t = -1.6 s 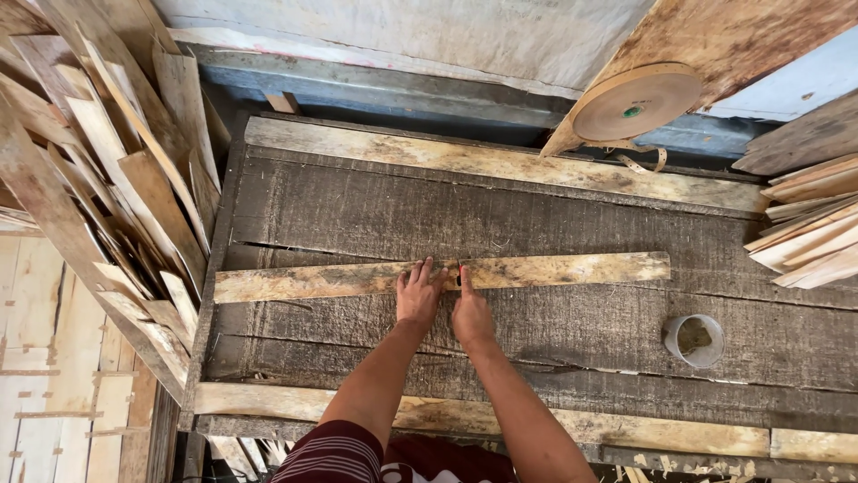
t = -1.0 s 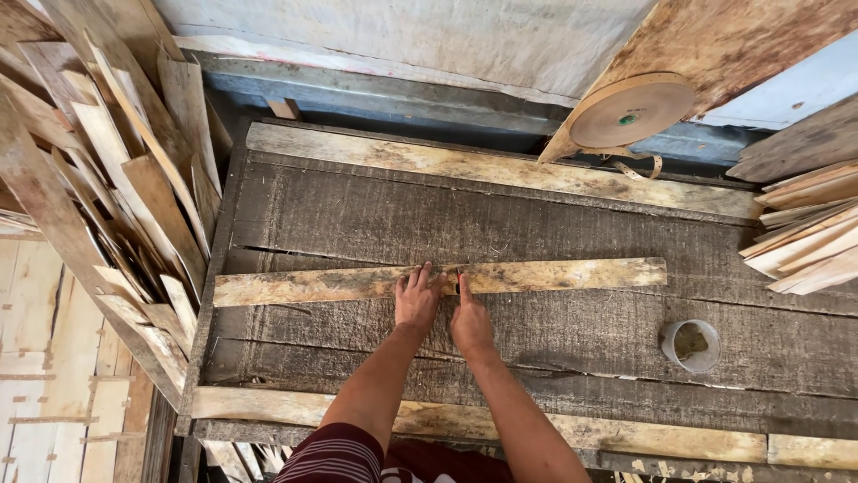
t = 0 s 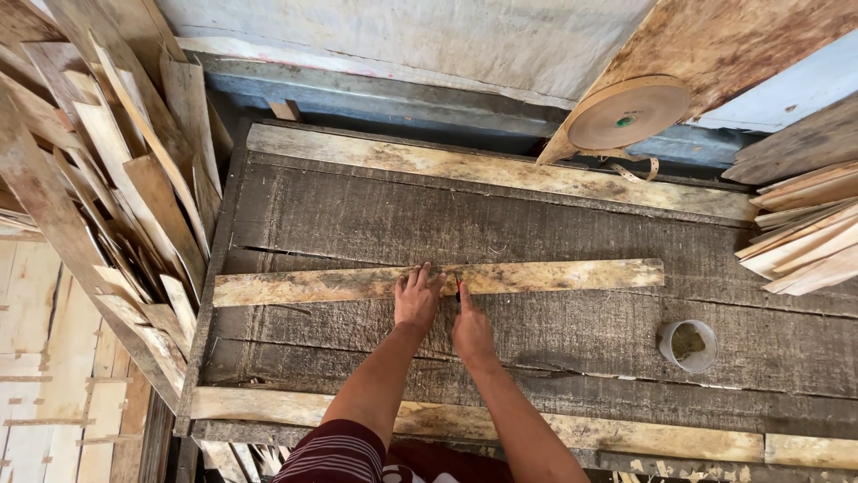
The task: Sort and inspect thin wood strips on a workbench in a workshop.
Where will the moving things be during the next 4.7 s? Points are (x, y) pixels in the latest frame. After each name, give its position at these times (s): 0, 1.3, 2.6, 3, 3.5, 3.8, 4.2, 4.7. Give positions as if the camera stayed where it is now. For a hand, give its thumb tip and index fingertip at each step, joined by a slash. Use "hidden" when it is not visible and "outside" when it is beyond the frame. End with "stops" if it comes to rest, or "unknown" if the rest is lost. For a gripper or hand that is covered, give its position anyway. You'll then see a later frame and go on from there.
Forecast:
thin stained wood strip: (442, 280) (443, 294) (441, 299) stops
red utility knife: (459, 298) (473, 312) (461, 302) (461, 301) (461, 298) (461, 300) (461, 307) (467, 314)
left hand: (425, 300)/(442, 273) (424, 314)/(441, 287) (419, 325)/(442, 290) stops
right hand: (460, 315)/(469, 280) (476, 336)/(483, 303) (462, 322)/(469, 289) (461, 321)/(470, 288) (462, 315)/(468, 285) (462, 317)/(468, 286) (464, 326)/(469, 294) (470, 334)/(475, 300)

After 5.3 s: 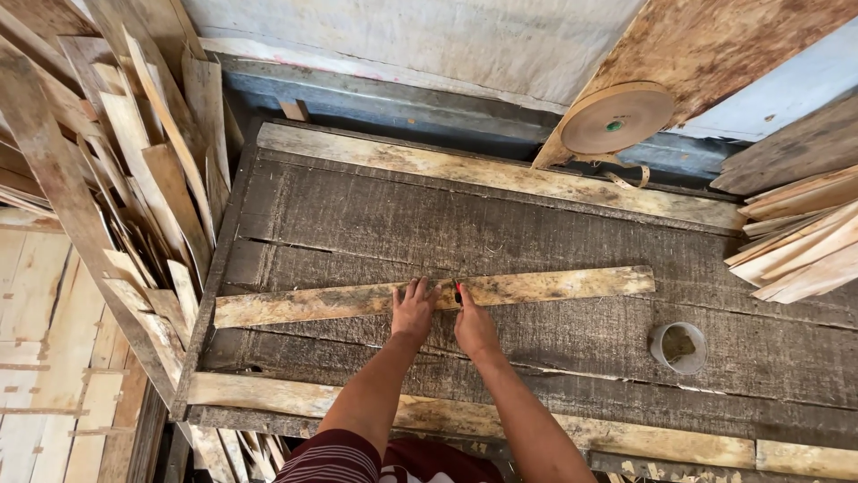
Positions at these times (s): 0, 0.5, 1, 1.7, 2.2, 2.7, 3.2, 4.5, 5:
red utility knife: (459, 294) (457, 293) (456, 296) (466, 313) (458, 292) (457, 293) (457, 306) (483, 353) (483, 353)
left hand: (418, 317)/(438, 284) (418, 319)/(439, 284) (418, 317)/(439, 284) (418, 317)/(437, 282) (416, 318)/(437, 284) (417, 318)/(438, 284) (417, 318)/(438, 285) (438, 316)/(435, 281) (451, 302)/(437, 284)
right hand: (461, 311)/(467, 281) (458, 311)/(466, 281) (459, 313)/(464, 282) (467, 330)/(473, 298) (460, 310)/(466, 281) (458, 311)/(464, 281) (459, 326)/(464, 293) (483, 313)/(491, 313) (500, 295)/(507, 308)

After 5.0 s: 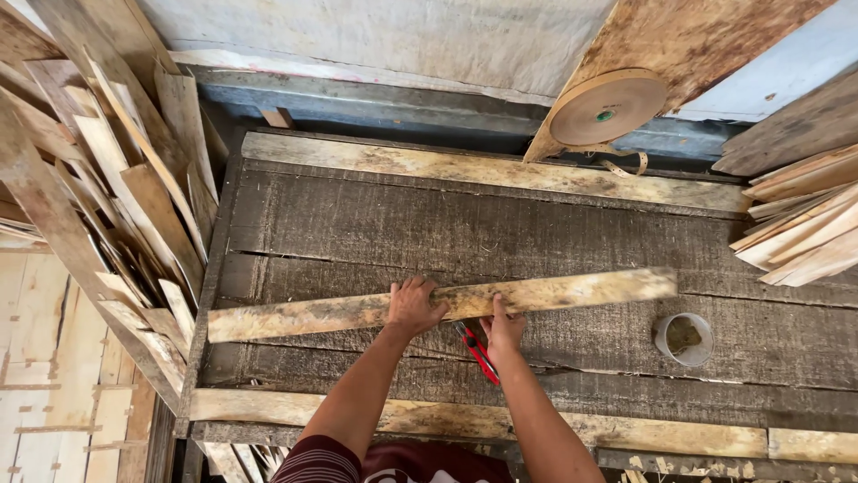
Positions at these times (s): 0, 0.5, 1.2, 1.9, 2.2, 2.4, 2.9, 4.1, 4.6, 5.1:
thin stained wood strip: (445, 303) (443, 298) (580, 269) (507, 253) (506, 258) (502, 262) (462, 269) (357, 282) (360, 297) (361, 305)
short wood strip with dark blotches: hidden hidden (320, 343) (326, 339) (326, 339) (326, 339) (326, 339) (375, 306) (367, 307) (350, 316)
left hand: (447, 307)/(433, 289) (457, 287)/(437, 294) (445, 299)/(429, 298) (453, 304)/(454, 311) (458, 308)/(458, 315) (454, 314)/(454, 322) (423, 332)/(423, 326) (321, 342)/(307, 296) (317, 343)/(315, 299) (309, 347)/(313, 306)
right hand: (498, 296)/(507, 308) (502, 289)/(491, 293) (502, 289)/(498, 291) (457, 337)/(458, 342) (453, 350)/(453, 357) (450, 355)/(456, 359) (450, 323)/(452, 316) (378, 322)/(372, 292) (378, 319)/(391, 289) (375, 324)/(388, 298)

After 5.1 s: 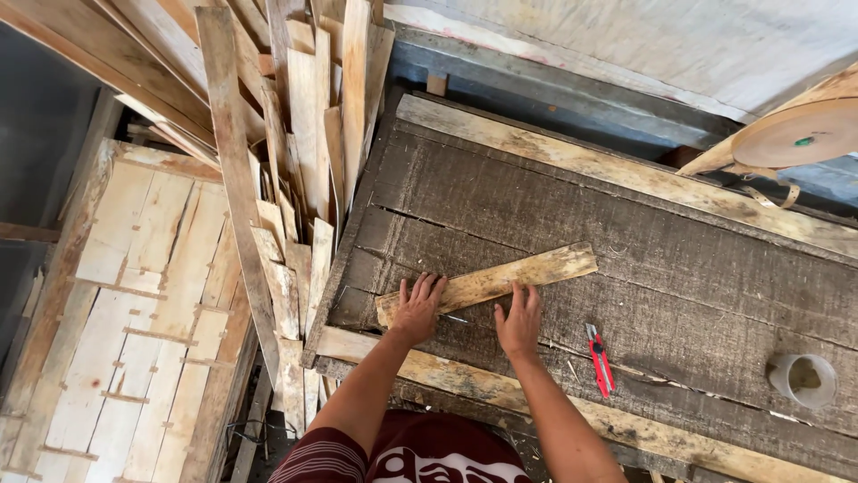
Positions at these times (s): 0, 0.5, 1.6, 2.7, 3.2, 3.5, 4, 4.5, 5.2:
thin stained wood strip: (488, 283) (488, 282) (503, 261) (389, 218) (390, 219) (391, 218) (438, 270) (430, 259) (387, 230)
left hand: (431, 315)/(443, 275) (431, 313)/(439, 273) (452, 314)/(444, 272) (380, 280)/(359, 254) (380, 283)/(360, 257) (380, 283)/(363, 257) (385, 288)/(388, 261) (426, 292)/(407, 263) (391, 280)/(372, 249)
right hand: (497, 305)/(515, 282) (497, 306)/(514, 281) (506, 300)/(514, 290) (408, 276)/(417, 256) (400, 270)/(409, 251) (403, 269)/(411, 250) (425, 260)/(424, 259) (446, 247)/(447, 245) (403, 254)/(407, 237)

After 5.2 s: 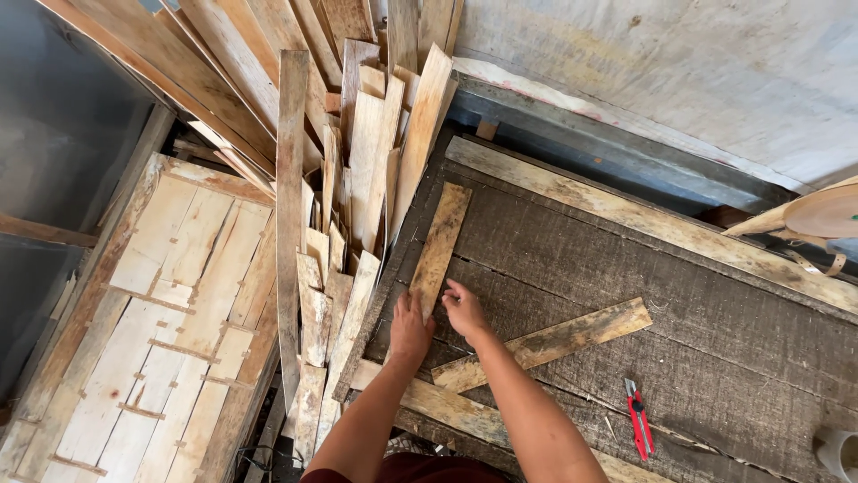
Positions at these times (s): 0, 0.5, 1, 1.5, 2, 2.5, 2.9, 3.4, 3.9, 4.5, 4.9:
thin stained wood strip: (430, 271) (425, 264) (423, 260) (422, 252) (416, 255) (415, 260) (415, 259) (420, 252) (419, 234) (421, 226) (419, 224)
left hand: (431, 322)/(415, 289) (424, 309)/(410, 281) (421, 304)/(410, 277) (418, 300)/(412, 278) (420, 324)/(415, 294) (417, 328)/(413, 297) (420, 329)/(414, 299) (426, 295)/(419, 269) (447, 231)/(443, 205) (445, 224)/(440, 199) (447, 224)/(440, 201)
right hand: (444, 297)/(448, 279) (430, 294)/(433, 276) (428, 291)/(430, 273) (431, 287)/(432, 270) (426, 293)/(425, 278) (419, 300)/(419, 281) (416, 300)/(414, 282) (437, 286)/(437, 271) (466, 214)/(473, 194) (466, 192)/(477, 172) (450, 177)/(457, 153)

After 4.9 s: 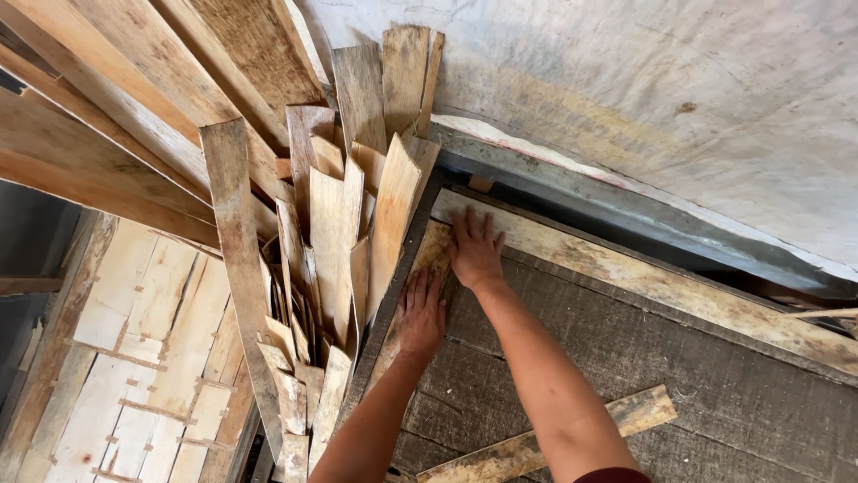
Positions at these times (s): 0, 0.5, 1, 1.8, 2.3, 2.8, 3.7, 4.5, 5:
thin stained wood strip: (409, 303) (411, 300) (410, 302) (415, 305) (413, 327) (415, 336) (413, 337) (414, 333) (412, 330)
left hand: (443, 301)/(434, 273) (443, 300)/(435, 273) (434, 307)/(435, 273) (433, 304)/(435, 273) (406, 369)/(410, 344) (390, 407)/(397, 382) stops
right hand: (446, 242)/(454, 212) (443, 246)/(454, 212) (451, 246)/(455, 213) (474, 279)/(475, 254) (452, 388)/(446, 364) (417, 442)/(404, 414) outside/(406, 414) (393, 479)/(403, 472) (391, 479)/(403, 472)

